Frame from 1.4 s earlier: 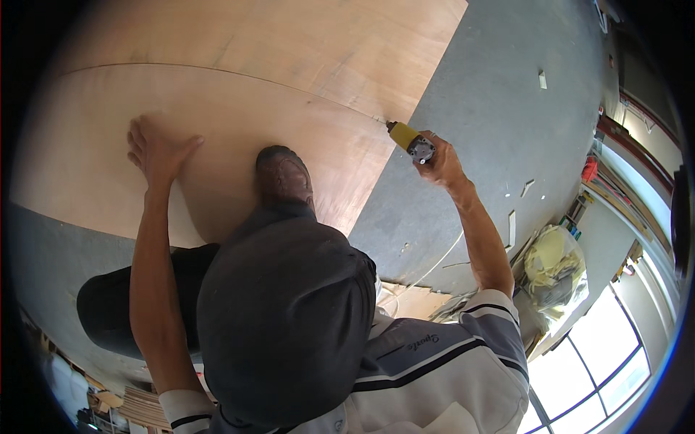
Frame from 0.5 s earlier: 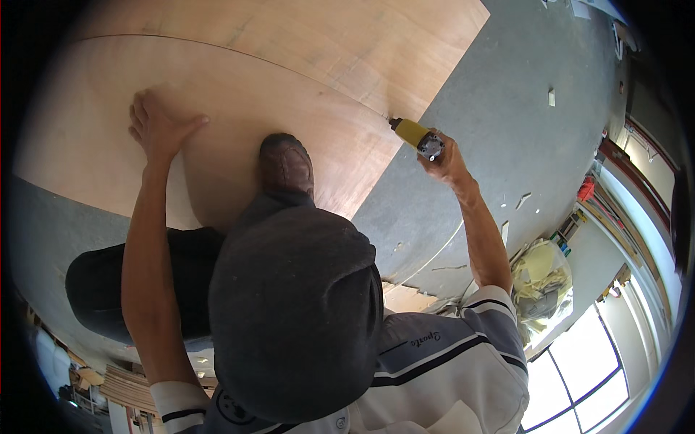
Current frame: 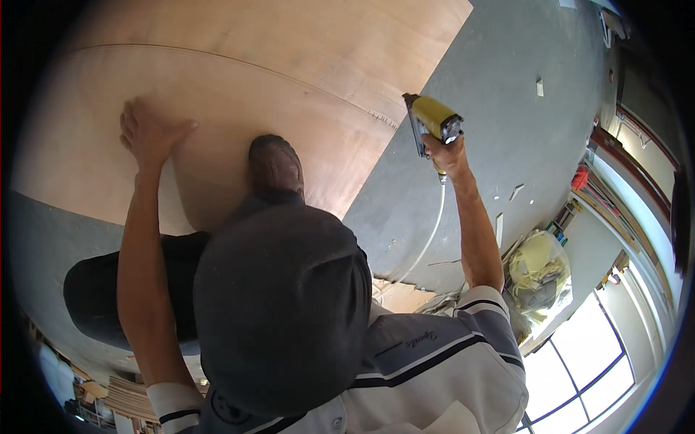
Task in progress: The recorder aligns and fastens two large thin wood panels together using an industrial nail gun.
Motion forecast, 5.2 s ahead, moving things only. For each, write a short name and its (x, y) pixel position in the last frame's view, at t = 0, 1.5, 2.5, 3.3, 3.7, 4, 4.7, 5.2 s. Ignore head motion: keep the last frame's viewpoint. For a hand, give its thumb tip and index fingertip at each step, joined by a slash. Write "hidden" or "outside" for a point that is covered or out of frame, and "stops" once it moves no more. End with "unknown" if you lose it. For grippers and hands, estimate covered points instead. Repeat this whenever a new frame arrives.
yellow and black pneumatic nail gun: (432, 125) (427, 131) (396, 123) (387, 112) (381, 109) (376, 105) (368, 101) (370, 68)
right hand: (423, 140)/(423, 130) (421, 144)/(418, 134) (398, 140)/(398, 127) (389, 130)/(388, 118) (386, 126)/(385, 114) (382, 122)/(380, 112) (373, 119)/(371, 108) (369, 85)/(365, 76)

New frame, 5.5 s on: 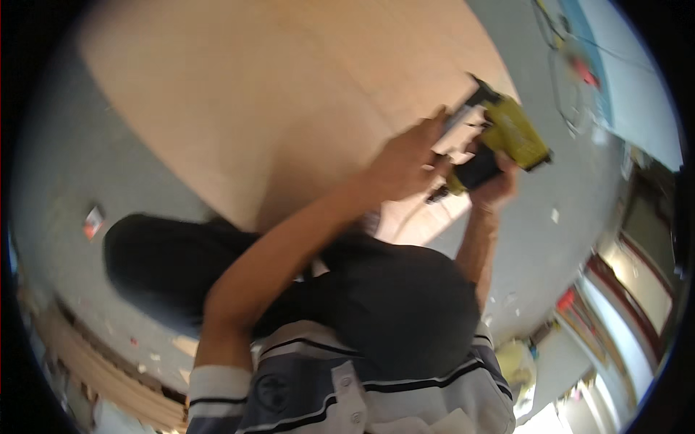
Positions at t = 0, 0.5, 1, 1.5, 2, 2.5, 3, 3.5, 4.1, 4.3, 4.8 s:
yellow and black pneumatic nail gun: (494, 139) (504, 151) (517, 139) (525, 165) (507, 153) (504, 156) (495, 150) (523, 170) (539, 174) (528, 154) (522, 188)
strip of metal staples: hidden (103, 220) (103, 220) (108, 207) (181, 81) (493, 155) (546, 187) hidden hidden hidden hidden
left hand: (451, 163)/(444, 106) (469, 157)/(424, 138) (106, 212)/(106, 214) (111, 209)/(112, 214) (168, 101)/(166, 112) (484, 160)/(467, 154) (537, 181)/(531, 158) (455, 240)/(460, 167) (559, 170)/(518, 111) (563, 158)/(521, 103) (293, 72)/(256, 58)
right hand: (502, 154)/(490, 130) (528, 151)/(516, 124) (536, 148)/(529, 133) (538, 175)/(528, 166) (530, 168)/(517, 138) (530, 172)/(514, 141) (508, 160)/(501, 138) (520, 167)/(515, 149) (546, 175)/(537, 159) (521, 157)/(504, 140) (526, 190)/(525, 175)

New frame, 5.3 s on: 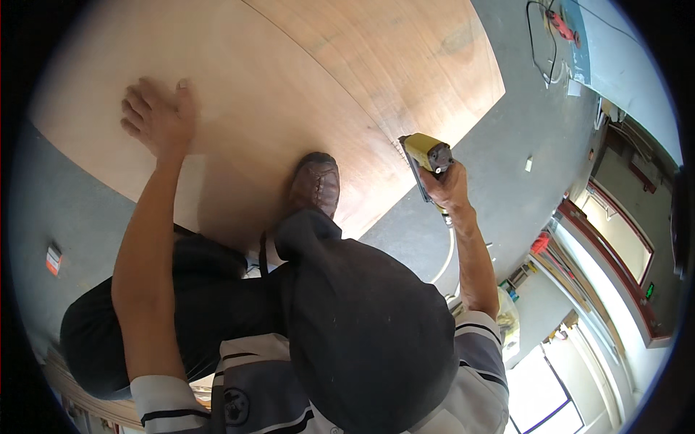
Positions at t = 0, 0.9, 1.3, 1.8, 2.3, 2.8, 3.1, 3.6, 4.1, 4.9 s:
yellow and black pneumatic nail gun: (427, 161) (417, 156) (415, 154) (417, 149) (419, 150) (417, 147) (413, 142) (412, 138) (408, 129) (402, 117)
right hand: (424, 168)/(428, 163) (418, 171)/(420, 156) (416, 168)/(418, 152) (415, 162)/(421, 155) (417, 163)/(420, 156) (415, 157)/(420, 153) (412, 150)/(416, 150) (409, 148)/(413, 144) (404, 138)/(406, 134) (399, 127)/(402, 124)

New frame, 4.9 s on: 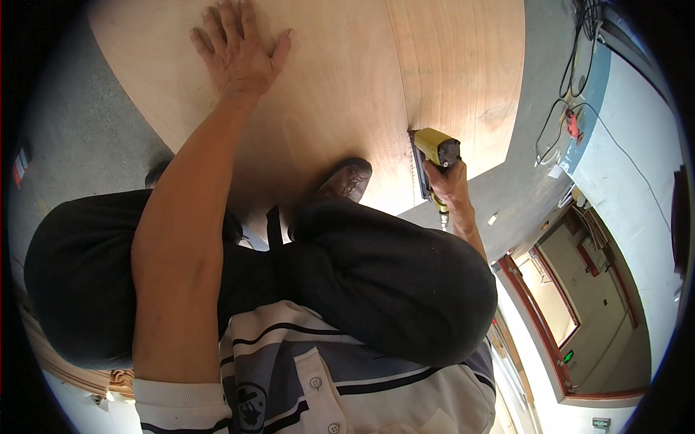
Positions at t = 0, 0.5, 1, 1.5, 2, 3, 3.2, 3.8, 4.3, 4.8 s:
yellow and black pneumatic nail gun: (434, 156) (435, 151) (435, 138) (434, 131) (434, 125) (434, 108) (433, 99) (428, 87) (428, 75) (430, 63)
right hand: (429, 163)/(432, 162) (432, 155)/(432, 153) (431, 145)/(430, 143) (430, 137)/(432, 137) (431, 130)/(433, 130) (428, 107)/(431, 110) (427, 102)/(431, 106) (422, 88)/(423, 92) (424, 74)/(428, 83) (419, 62)/(422, 68)

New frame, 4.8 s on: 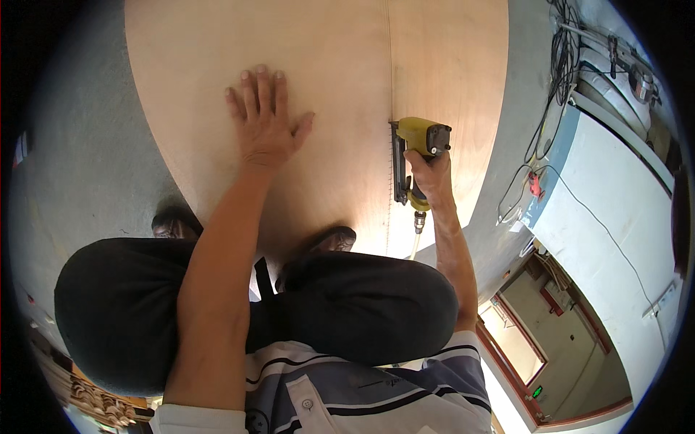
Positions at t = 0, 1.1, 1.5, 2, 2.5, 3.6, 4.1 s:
yellow and black pneumatic nail gun: (418, 152) (418, 128) (422, 127) (421, 118) (422, 110) (418, 93) (423, 93)
right hand: (410, 151)/(411, 155) (404, 101)/(409, 120) (408, 104)/(412, 120) (406, 97)/(411, 113) (407, 86)/(411, 100) (404, 71)/(407, 85) (412, 69)/(413, 80)

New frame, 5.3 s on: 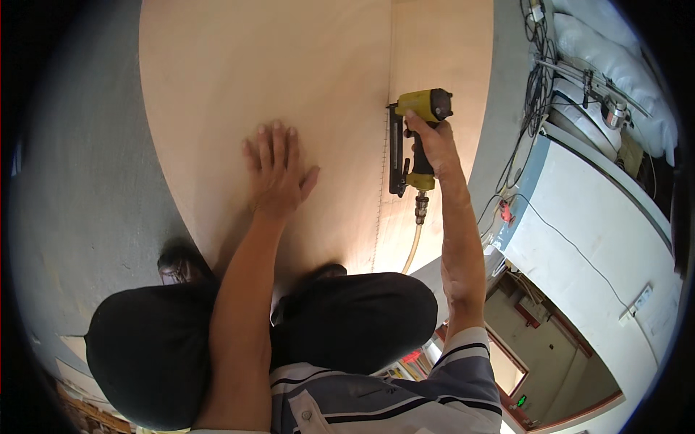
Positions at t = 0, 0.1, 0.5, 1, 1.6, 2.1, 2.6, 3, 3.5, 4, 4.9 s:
yellow and black pneumatic nail gun: (418, 135) (417, 136) (411, 129) (419, 128) (419, 121) (415, 115) (417, 111) (415, 109) (411, 104) (413, 100) (412, 91)
left hand: (315, 171)/(292, 132) (315, 169)/(294, 132) (251, 9)/outside (248, 6)/outside (241, 11)/outside (233, 22)/outside unknown
right hand: (408, 113)/(407, 122) (406, 117)/(406, 126) (399, 108)/(402, 122) (403, 110)/(406, 122) (409, 99)/(410, 116) (404, 90)/(405, 102) (404, 84)/(406, 98) (405, 81)/(406, 95) (396, 77)/(399, 91) (394, 68)/(399, 84) (389, 58)/(400, 76)

